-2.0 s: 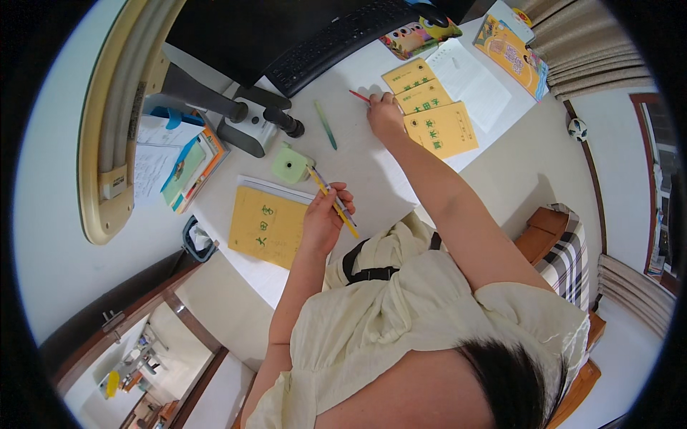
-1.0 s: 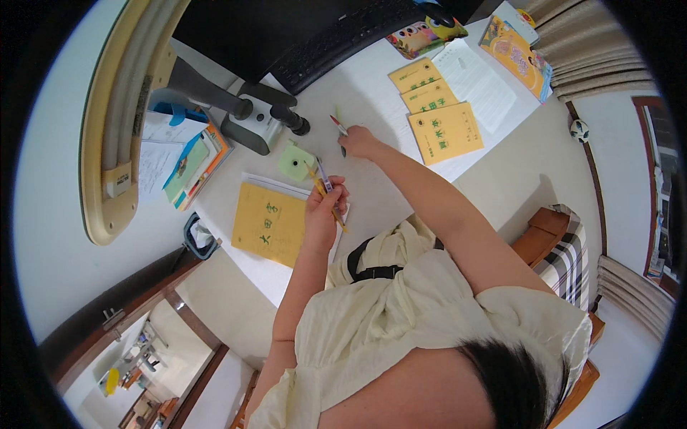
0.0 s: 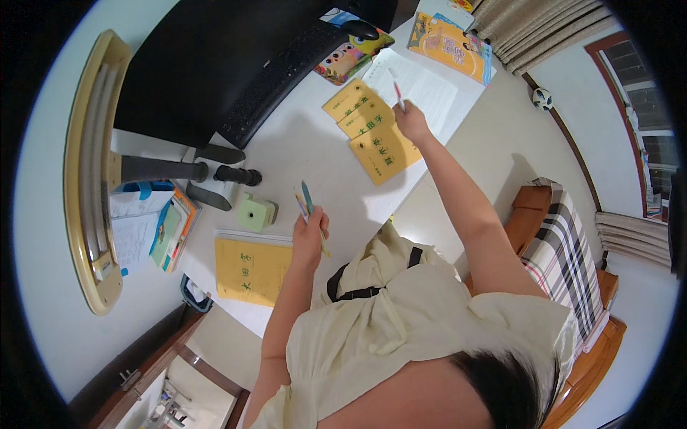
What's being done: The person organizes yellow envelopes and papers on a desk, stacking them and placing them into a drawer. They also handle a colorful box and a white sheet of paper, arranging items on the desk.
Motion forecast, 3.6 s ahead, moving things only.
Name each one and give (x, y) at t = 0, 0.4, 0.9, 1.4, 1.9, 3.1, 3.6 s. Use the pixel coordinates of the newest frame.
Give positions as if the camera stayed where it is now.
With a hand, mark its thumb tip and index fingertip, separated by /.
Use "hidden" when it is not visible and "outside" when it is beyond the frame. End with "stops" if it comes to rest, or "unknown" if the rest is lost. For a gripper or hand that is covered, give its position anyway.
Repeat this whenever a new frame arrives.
bunch of pencils and pens: (311, 223) (306, 241) (316, 209) (318, 195) (316, 203) (289, 350) (265, 355)
red and white pen: (399, 97) (389, 69) (363, 112) (321, 166) (322, 183) (286, 339) (267, 346)
green gradient pen: (309, 202) (300, 217) (308, 184) (317, 186) (311, 217) (293, 364) (271, 370)
left hand: (318, 210)/(321, 218) (303, 223)/(312, 227) (311, 189)/(324, 176) (317, 183)/(330, 158) (324, 187)/(340, 176) (285, 331)/(286, 339) (273, 345)/(271, 346)
right hand: (394, 106)/(399, 110) (393, 77)/(395, 77) (356, 118)/(360, 115) (327, 191)/(335, 172) (341, 224)/(337, 197) (339, 302)/(336, 305) (302, 275)/(295, 271)

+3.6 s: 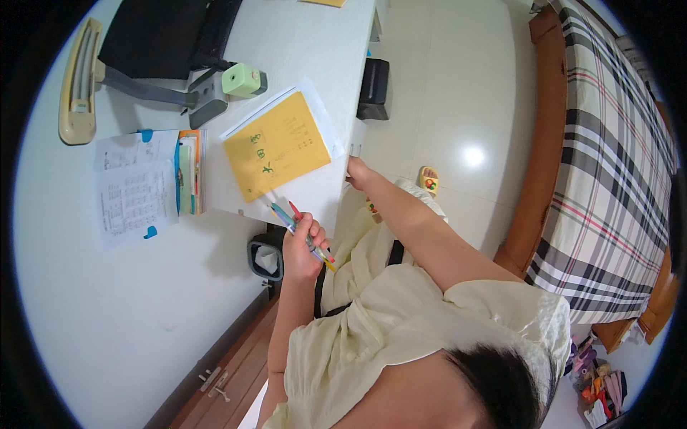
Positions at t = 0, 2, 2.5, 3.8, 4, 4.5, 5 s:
desk drawer: (351, 161) (402, 170) (374, 164) hidden hidden hidden hidden
large yellow notebook: (277, 147) (277, 147) (277, 147) (290, 149) (311, 148) (352, 47) (291, 25)
stack of white printed papers: (290, 134) (290, 134) (290, 134) (296, 135) (315, 136) (358, 43) (305, 15)
left hand: (308, 215)/(307, 220) (386, 168)/(379, 167) (303, 187)/(307, 182) (291, 191)/(277, 182) (306, 199)/(295, 189) (310, 115)/(307, 108) (295, 68)/(289, 65)
right hand: (339, 153)/(333, 157) (416, 183)/(406, 182) (383, 175)/(375, 173) (362, 130)/(370, 120) (380, 141)/(380, 130) (422, 97)/(411, 90) (382, 57)/(381, 59)

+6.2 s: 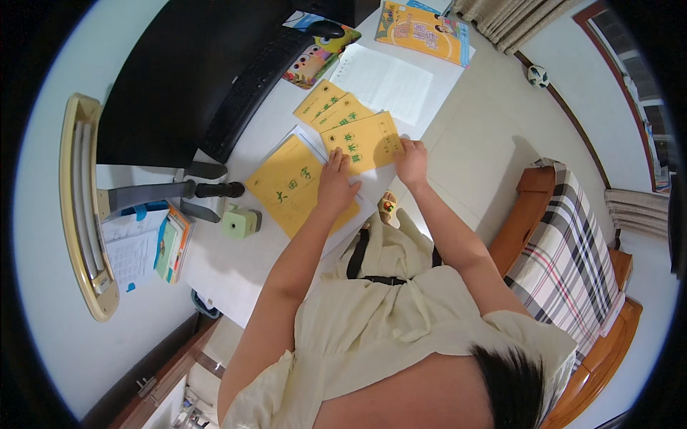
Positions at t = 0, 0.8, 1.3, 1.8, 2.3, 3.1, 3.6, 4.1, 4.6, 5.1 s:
small yellow exercise book: (363, 143) (358, 144) (375, 154) (386, 163) (432, 147) (388, 139) stops
small yellow exercise book: (342, 115) (342, 115) (342, 115) (350, 122) (350, 126) (365, 161) (363, 158) (361, 156) (361, 156) (369, 160)
left hand: (357, 183)/(344, 156) (326, 165)/(327, 160) (360, 180)/(355, 173) (337, 137)/(327, 116) (322, 124)/(316, 114) (335, 160)/(331, 148) (377, 183)/(370, 170) (372, 174)/(368, 170) (372, 177)/(370, 174) (351, 165)/(336, 144)
right hand: (396, 153)/(401, 140) (399, 152)/(405, 142) (402, 158)/(412, 160) (413, 177)/(414, 174) (443, 174)/(446, 178) (403, 174)/(398, 171) (375, 188)/(399, 171) (371, 192)/(383, 163) (372, 192)/(386, 164) (394, 184)/(395, 176)

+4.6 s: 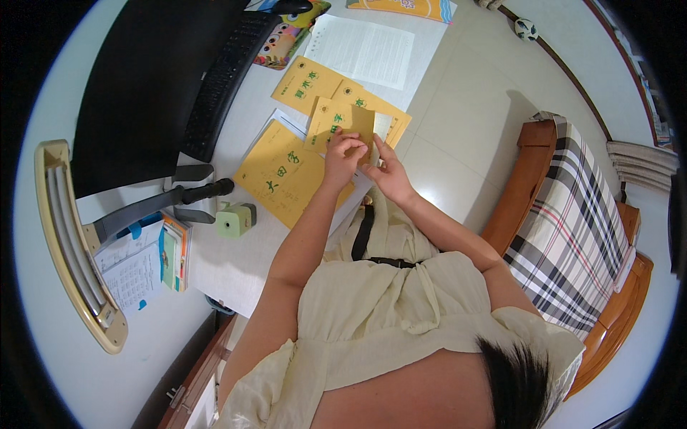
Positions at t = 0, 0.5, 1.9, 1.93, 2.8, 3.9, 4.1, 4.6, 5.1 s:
large yellow notebook: (289, 175) (289, 175) (289, 175) (289, 175) (289, 175) (299, 180) (304, 181) (332, 157) (338, 154)
stack of white printed papers: (304, 173) (304, 173) (304, 173) (304, 173) (304, 173) (308, 174) (314, 173) (337, 149) (336, 146)
small yellow exercise book: (374, 108) (374, 108) (332, 90) (333, 89) (368, 132) hidden hidden hidden hidden
small yellow exercise book: (348, 130) (357, 133) (332, 92) (333, 91) (364, 135) (285, 183) (290, 183) (321, 163) (329, 163)
small yellow exercise book: (306, 85) (306, 85) (314, 81) (315, 80) (351, 130) hidden hidden hidden hidden
left hand: (363, 150)/(361, 147) (339, 140)/(320, 122) (299, 91)/(291, 82) (299, 92)/(291, 82) (341, 140)/(339, 131) (263, 163)/(253, 150) (267, 161)/(254, 151) (294, 158)/(274, 159) (306, 164)/(292, 160)
right hand: (365, 166)/(376, 134) (388, 154)/(388, 145) (356, 117)/(359, 116) (356, 118)/(360, 116) (389, 139)/(390, 133) (357, 186)/(366, 180) (366, 186)/(370, 186) (396, 139)/(406, 131) (386, 156)/(399, 146)

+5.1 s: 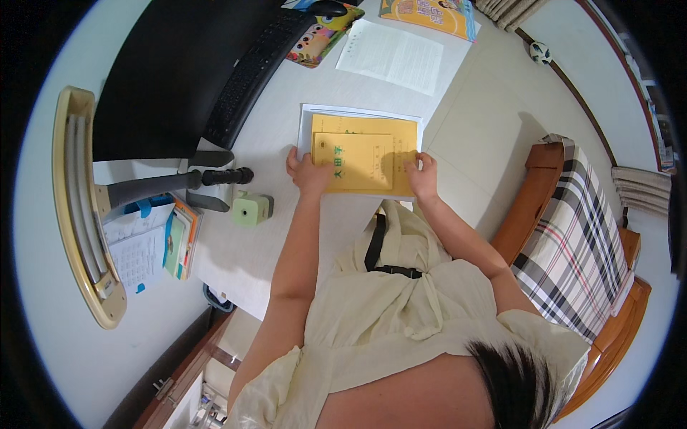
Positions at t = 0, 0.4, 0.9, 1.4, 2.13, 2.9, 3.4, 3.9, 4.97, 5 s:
large yellow notebook: (364, 153) (370, 166) (358, 153) (352, 155) (360, 152) (371, 127) (340, 94) (329, 88) (391, 96) (391, 96)
stack of white printed papers: (361, 148) (361, 148) (361, 148) (361, 148) (371, 146) (386, 116) (364, 68) (351, 63) (397, 86) (398, 87)
small yellow exercise book: (353, 162) (358, 177) (344, 170) (339, 166) (344, 166) (359, 146) (333, 120) (316, 112) (381, 112) (381, 112)
left hand: (328, 162)/(314, 157) (319, 183)/(317, 171) (313, 173)/(312, 163) (309, 169)/(300, 159) (312, 172)/(304, 160) (330, 155)/(322, 141) (319, 137)/(301, 125) (308, 130)/(294, 120) (360, 116)/(345, 111) (359, 118)/(343, 111)
right hand: (406, 163)/(418, 154) (411, 172)/(423, 150) (395, 181)/(393, 173) (394, 169)/(398, 161) (410, 172)/(406, 162) (435, 132)/(427, 124) (461, 44)/(469, 50) (477, 40)/(478, 38) (452, 105)/(450, 102) (451, 105)/(450, 102)

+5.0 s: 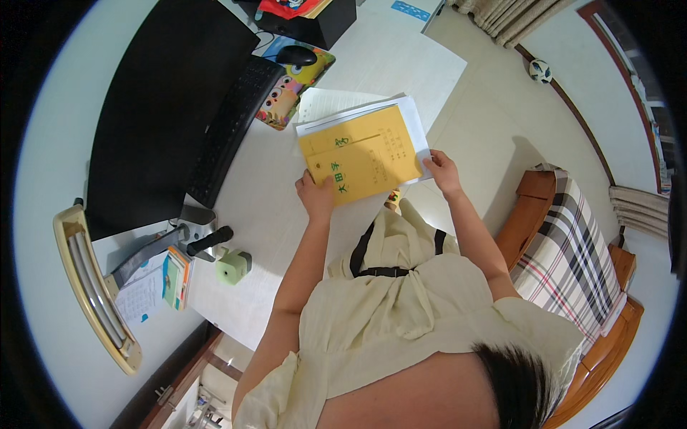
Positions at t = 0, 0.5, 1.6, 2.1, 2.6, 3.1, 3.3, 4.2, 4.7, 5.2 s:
large yellow notebook: (360, 154) (365, 155) (335, 180) (333, 187) (312, 203) (314, 199) (319, 193) (304, 149) stops
stack of white printed papers: (366, 145) (369, 146) (351, 166) (343, 175) (312, 192) (312, 190) (316, 185) (310, 138) stops
small yellow exercise book: (350, 171) (352, 170) (325, 192) (316, 195) (301, 219) (300, 214) (302, 207) (293, 177) stops
colorful orange workbook: hidden hidden (358, 142) (353, 164) hidden hidden hidden hidden hidden hidden
white lined sheet of paper: (341, 109) (341, 109) (341, 109) (341, 109) (341, 109) (344, 123) (372, 89) (400, 177) (370, 160) (380, 166)
left hand: (328, 178)/(313, 170) (331, 180)/(316, 172) (302, 197)/(284, 182) (301, 199)/(292, 188) (275, 216)/(273, 216) (276, 214)/(273, 211) (279, 198)/(275, 194) (347, 163)/(348, 158) (339, 171)/(328, 143) (345, 187)/(344, 165)
right hand: (425, 159)/(425, 153) (426, 156)/(430, 151) (413, 192)/(409, 178) (399, 196)/(396, 182) (384, 156)/(388, 141) (385, 123)/(394, 102) (420, 106)/(430, 103) (428, 183)/(419, 162) (428, 170)/(420, 157) (429, 116)/(418, 122)

